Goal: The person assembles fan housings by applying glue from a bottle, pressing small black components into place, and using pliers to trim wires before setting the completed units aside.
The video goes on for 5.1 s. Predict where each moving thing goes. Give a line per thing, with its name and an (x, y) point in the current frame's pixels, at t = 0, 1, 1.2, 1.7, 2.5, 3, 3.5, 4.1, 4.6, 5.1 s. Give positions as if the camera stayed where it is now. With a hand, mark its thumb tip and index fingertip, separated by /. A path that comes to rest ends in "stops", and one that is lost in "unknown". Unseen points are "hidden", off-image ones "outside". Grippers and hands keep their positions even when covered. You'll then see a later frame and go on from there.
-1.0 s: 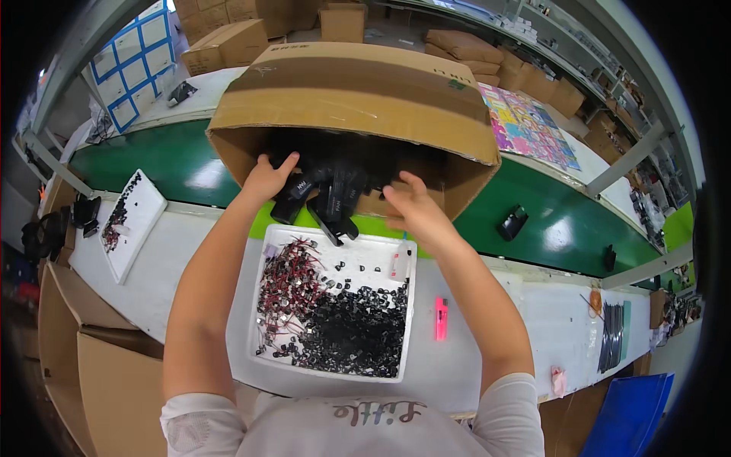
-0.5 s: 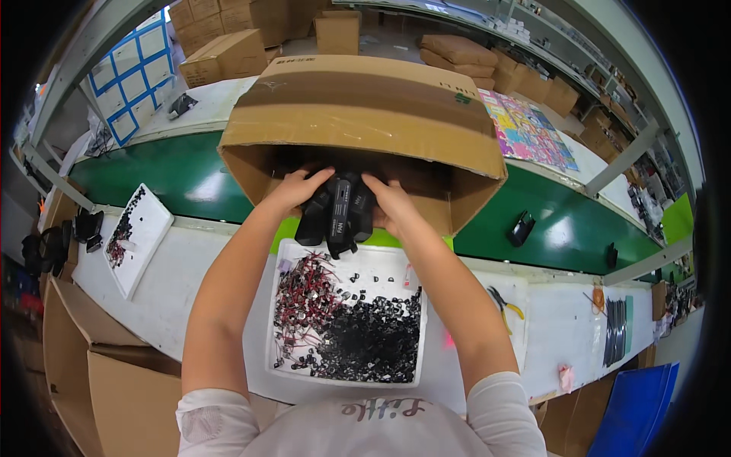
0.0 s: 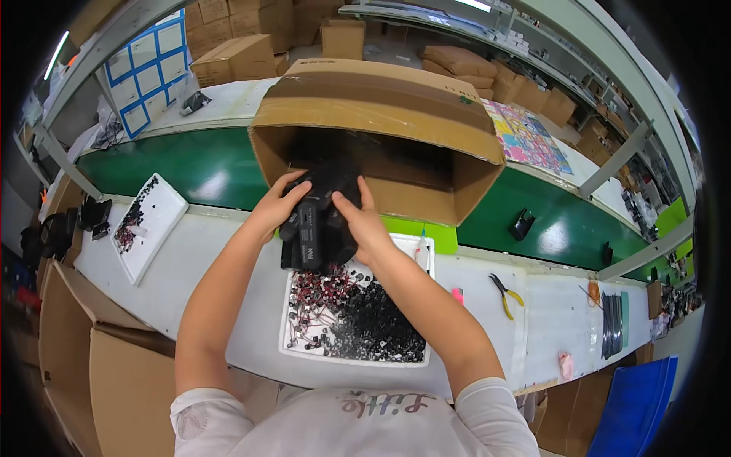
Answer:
bunch of black fan housings: (318, 226) (269, 250) (267, 257) (262, 261) stops
black plastic fan housing: hidden (311, 226) (338, 225) (407, 287) (363, 302) (356, 291) (358, 297) (350, 292) (351, 311) (356, 323)
black plastic fan housing: hidden (253, 195) (253, 195) (258, 196) (236, 219) stops
small black component: hidden hidden hidden hidden hidden hidden (387, 280) (385, 290) (375, 307) hidden
left hand: (307, 183)/(301, 175) (301, 310)/(290, 270) (304, 324)/(302, 293) (251, 201)/(250, 190) (334, 338)/(341, 305) (347, 295)/(368, 292) (360, 317)/(373, 290) (357, 314)/(368, 289) (375, 339)/(371, 296) (382, 345)/(367, 296)
right hand: (334, 193)/(353, 181) (312, 252)/(316, 240) (346, 259)/(343, 245) (420, 327)/(418, 313) (385, 348)/(380, 325) (405, 271)/(394, 259) (395, 284)/(400, 278) (390, 298)/(395, 288) (384, 310)/(389, 304) (382, 312)/(391, 303)

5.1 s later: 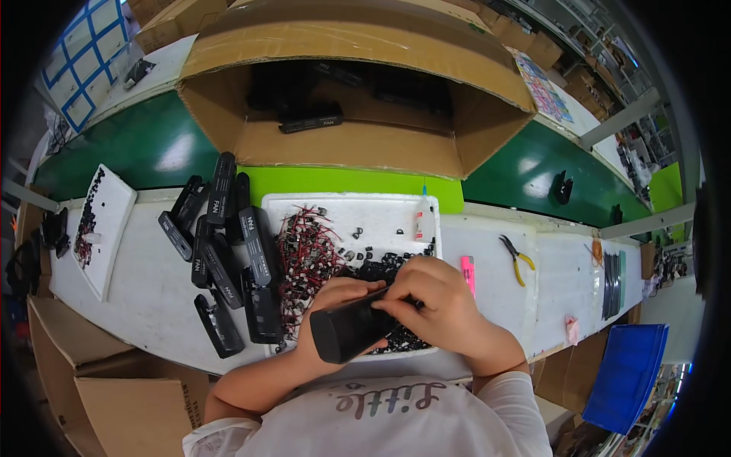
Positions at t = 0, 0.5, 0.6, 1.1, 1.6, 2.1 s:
black plastic fan housing: (354, 323) (357, 305) (359, 296) (355, 287) stops
small glue bottle with blue tip: (423, 219) (423, 219) (423, 219) (424, 216) (427, 215) (400, 212)
left hand: (387, 342)/(365, 290) (382, 343)/(370, 298) (379, 336)/(370, 300) (340, 296)/(370, 280) stops
right hand: (384, 304)/(396, 295) (387, 312)/(400, 301) (388, 311)/(399, 302) (440, 236)/(419, 221) (434, 223)/(430, 203) (418, 226)/(417, 210)

